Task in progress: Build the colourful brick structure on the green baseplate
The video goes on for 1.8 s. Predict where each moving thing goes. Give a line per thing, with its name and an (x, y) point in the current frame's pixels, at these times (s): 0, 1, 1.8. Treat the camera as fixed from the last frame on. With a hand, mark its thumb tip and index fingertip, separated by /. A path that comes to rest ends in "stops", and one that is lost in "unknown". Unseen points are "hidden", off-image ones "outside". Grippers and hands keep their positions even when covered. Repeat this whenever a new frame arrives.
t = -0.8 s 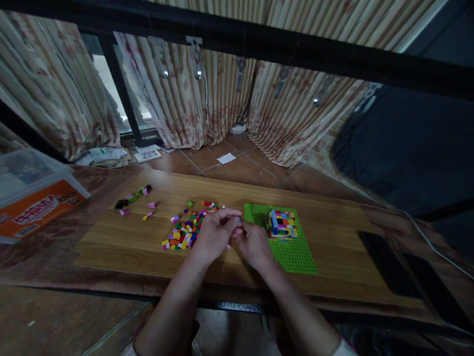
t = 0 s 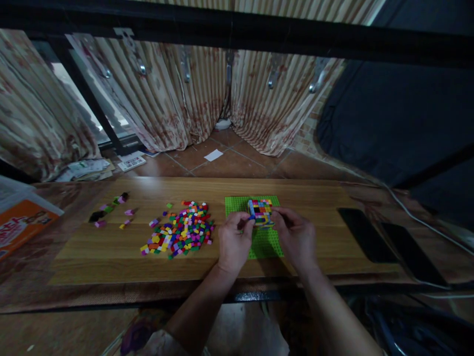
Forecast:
left hand: (251, 221)/(251, 220) (256, 222)/(252, 225) (254, 226)/(250, 208)
right hand: (274, 212)/(270, 211) (258, 213)/(272, 199) (284, 207)/(283, 201)

